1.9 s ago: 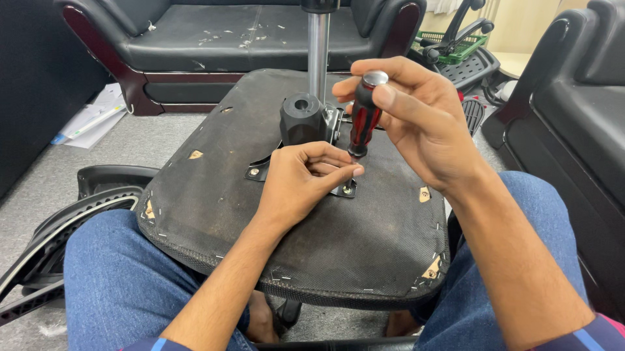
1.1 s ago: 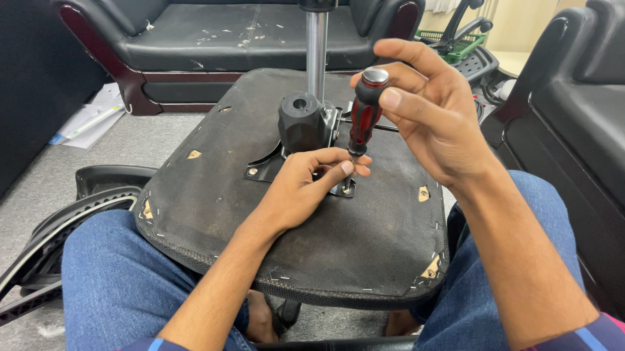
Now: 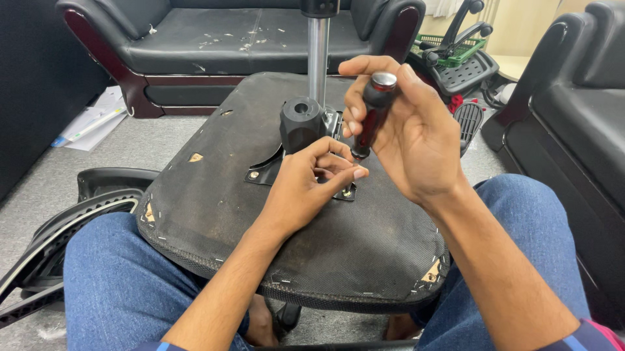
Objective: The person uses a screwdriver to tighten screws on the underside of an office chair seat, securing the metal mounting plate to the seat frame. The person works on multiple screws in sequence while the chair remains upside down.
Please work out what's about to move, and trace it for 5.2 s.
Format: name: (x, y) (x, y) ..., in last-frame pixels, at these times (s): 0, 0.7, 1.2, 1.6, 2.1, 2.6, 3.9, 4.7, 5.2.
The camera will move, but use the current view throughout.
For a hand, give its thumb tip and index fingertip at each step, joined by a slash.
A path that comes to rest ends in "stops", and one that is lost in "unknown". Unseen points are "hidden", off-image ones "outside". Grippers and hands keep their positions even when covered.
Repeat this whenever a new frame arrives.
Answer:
red and black screwdriver: (369, 128) (363, 129) (360, 129) (361, 130) (370, 128) (361, 129) (363, 128) (371, 132) (358, 134)
left hand: (363, 174)/(351, 163) (363, 181)/(358, 152) (356, 173)/(360, 164) (362, 176)/(354, 162) (358, 172)/(363, 165) (359, 176)/(352, 169) (358, 176)/(360, 166) (361, 170)/(368, 163) (359, 176)/(348, 168)
right hand: (402, 71)/(355, 79) (377, 84)/(358, 72) (374, 85)/(358, 70) (390, 77)/(342, 71) (398, 82)/(357, 72) (391, 84)/(345, 80) (382, 83)/(360, 71) (379, 88)/(379, 72) (365, 97)/(358, 84)

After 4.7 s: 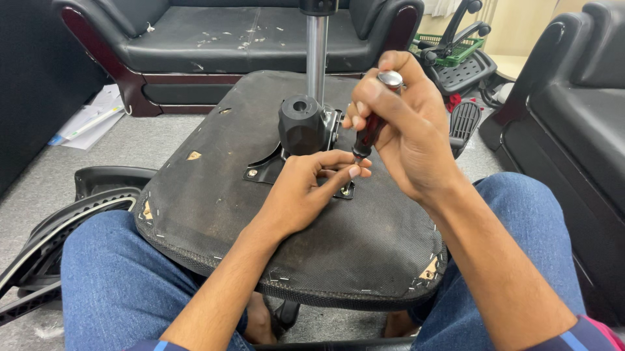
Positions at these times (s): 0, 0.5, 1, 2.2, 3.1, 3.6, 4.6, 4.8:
red and black screwdriver: (369, 130) (357, 132) (365, 130) (363, 131) (357, 129) (367, 127) (368, 127) (361, 126)
left hand: (360, 168)/(367, 161) (357, 174)/(346, 166) (357, 170)/(364, 160) (358, 182)/(359, 167) (359, 179)/(355, 175) (351, 207)/(342, 177) stops
right hand: (377, 85)/(378, 69) (363, 93)/(356, 81) (364, 86)/(375, 71) (363, 91)/(362, 74) (366, 87)/(352, 79) (383, 78)/(358, 80) (405, 66)/(355, 57) (385, 70)/(351, 73)

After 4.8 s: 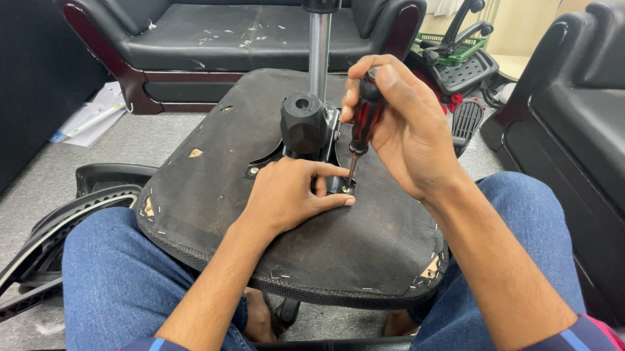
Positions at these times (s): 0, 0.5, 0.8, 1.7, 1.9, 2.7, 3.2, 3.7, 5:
red and black screwdriver: (363, 125) (366, 122) (358, 121) (365, 125) (362, 123) (365, 121) (368, 125) (354, 119) (353, 117)
left hand: (353, 205)/(346, 175) (360, 166)/(352, 150) (355, 166)/(356, 152) (364, 176)/(359, 170) (365, 174)/(360, 166) (359, 169)/(357, 161) (359, 174)/(355, 164) (350, 169)/(356, 161) (352, 169)/(353, 158)
right hand: (387, 68)/(354, 71) (398, 64)/(356, 69) (382, 76)/(350, 64) (381, 72)/(365, 70) (387, 68)/(358, 69) (403, 67)/(354, 60) (396, 72)/(361, 57) (363, 85)/(351, 52) (367, 98)/(356, 47)

